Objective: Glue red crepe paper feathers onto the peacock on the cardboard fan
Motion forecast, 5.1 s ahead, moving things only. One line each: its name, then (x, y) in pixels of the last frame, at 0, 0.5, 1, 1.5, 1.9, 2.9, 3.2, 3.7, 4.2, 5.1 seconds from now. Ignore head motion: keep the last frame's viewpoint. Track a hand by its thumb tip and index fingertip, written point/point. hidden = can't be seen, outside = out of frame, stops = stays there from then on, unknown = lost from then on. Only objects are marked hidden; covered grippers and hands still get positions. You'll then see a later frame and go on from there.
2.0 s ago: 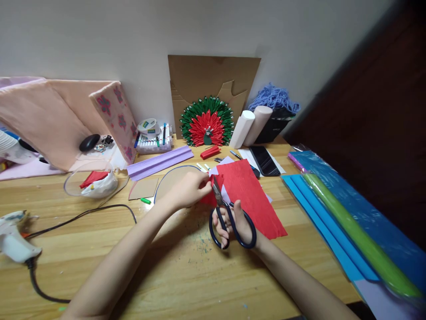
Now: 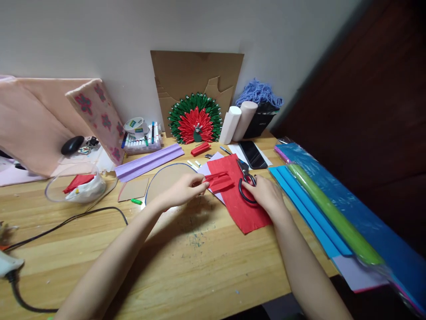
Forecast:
small red crepe paper feather: (208, 180) (213, 196) (213, 190) (210, 191) (212, 195) (215, 191) (216, 190) stops
left hand: (209, 184)/(204, 194) (212, 199)/(206, 204) (207, 188)/(208, 188) (208, 186)/(207, 186) (214, 188)/(209, 200) (215, 190)/(214, 194) (217, 189)/(215, 193) stops
right hand: (242, 181)/(251, 186) (218, 198)/(217, 195) (217, 188)/(221, 188) (215, 192)/(216, 193) (221, 200)/(218, 200) (218, 195)/(217, 190) (219, 193)/(218, 189) (220, 193)/(219, 190) (219, 192)/(220, 189) (223, 192)/(221, 191)

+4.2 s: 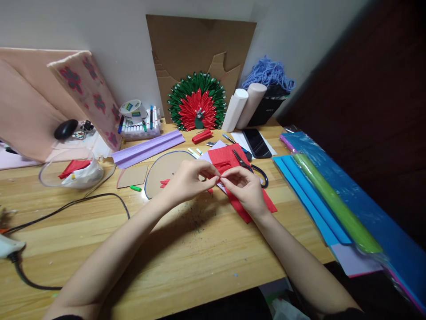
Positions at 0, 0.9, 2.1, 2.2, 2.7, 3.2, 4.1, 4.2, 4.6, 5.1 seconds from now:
left hand: (218, 179)/(220, 180) (219, 180)/(219, 179) (221, 178)/(222, 177) (221, 178)/(222, 176) (224, 180)/(224, 176) (223, 178)/(224, 176) (221, 176)/(224, 175) (221, 175)/(224, 175) stops
right hand: (222, 180)/(222, 177) (226, 180)/(223, 179) (224, 182)/(225, 176) (224, 182)/(225, 177) (224, 180)/(229, 176) (224, 179)/(229, 174) stops

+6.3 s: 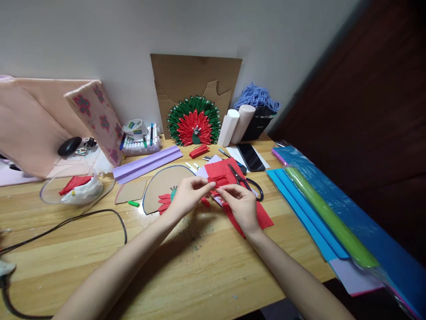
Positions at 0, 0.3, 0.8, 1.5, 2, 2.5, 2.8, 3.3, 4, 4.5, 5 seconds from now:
left hand: (218, 185)/(216, 191) (220, 188)/(218, 191) (219, 187)/(218, 192) (217, 188)/(218, 193) (214, 189)/(214, 192) (216, 191)/(213, 195) (216, 192)/(214, 195) (216, 192)/(215, 196) (216, 190)/(215, 192) (214, 195)/(215, 198) (214, 195)/(215, 198)

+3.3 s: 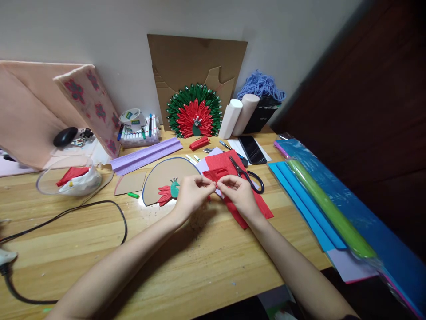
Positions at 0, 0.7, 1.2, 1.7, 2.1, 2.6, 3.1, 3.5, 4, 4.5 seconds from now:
small red crepe paper feather: (216, 186) (216, 184) (218, 185) (218, 185) (218, 184) (219, 184) (217, 184) (218, 184) (216, 184) (206, 196)
left hand: (216, 184)/(215, 188) (216, 181)/(215, 184) (215, 186)/(216, 190) (214, 187)/(216, 189) (215, 188)/(216, 193) (212, 184)/(213, 187) (213, 184)/(211, 185) (216, 183)/(214, 186) (214, 182)/(213, 187) (203, 197)/(202, 199)
right hand: (216, 184)/(217, 185) (218, 181)/(215, 182) (220, 182)/(219, 183) (222, 181)/(221, 183) (221, 179)/(221, 182) (224, 176)/(225, 180) (219, 182)/(219, 178) (219, 182)/(221, 179) (216, 182)/(217, 179) (205, 195)/(207, 194)

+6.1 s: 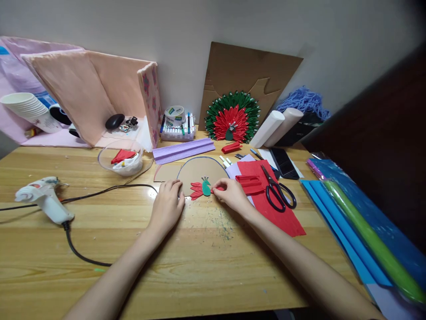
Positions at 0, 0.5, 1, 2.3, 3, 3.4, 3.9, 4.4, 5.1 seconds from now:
left hand: (182, 192)/(185, 184) (183, 194)/(185, 183) (183, 194)/(185, 183) (185, 193)/(185, 182) (211, 190)/(210, 190) (213, 188)/(212, 191) stops
right hand: (215, 190)/(213, 190) (213, 190)/(212, 189) (215, 189)/(214, 187) (220, 192)/(217, 192) (217, 189)/(217, 192) (218, 189)/(217, 191) (219, 189)/(219, 191) (226, 188)/(225, 192) (220, 191)/(218, 194)

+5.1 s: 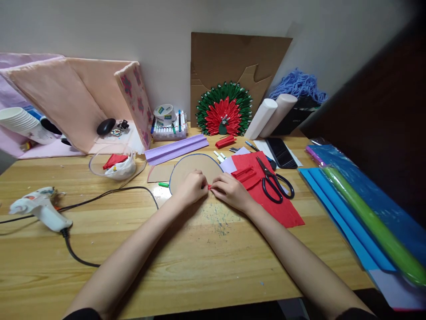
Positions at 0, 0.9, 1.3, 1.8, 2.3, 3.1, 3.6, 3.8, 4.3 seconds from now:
left hand: (206, 186)/(207, 189) (209, 188)/(206, 188) (208, 186)/(206, 188) (207, 187)/(206, 188) (207, 187)/(206, 189) (207, 187)/(206, 189) (207, 187)/(207, 189) (205, 182)/(204, 184) (198, 173)/(197, 173)
right hand: (213, 188)/(211, 191) (213, 186)/(213, 188) (213, 188)/(213, 189) (213, 187)/(213, 189) (214, 187)/(213, 189) (215, 187)/(215, 189) (220, 186)/(219, 186) (216, 188)/(214, 189) (215, 188)/(215, 188)

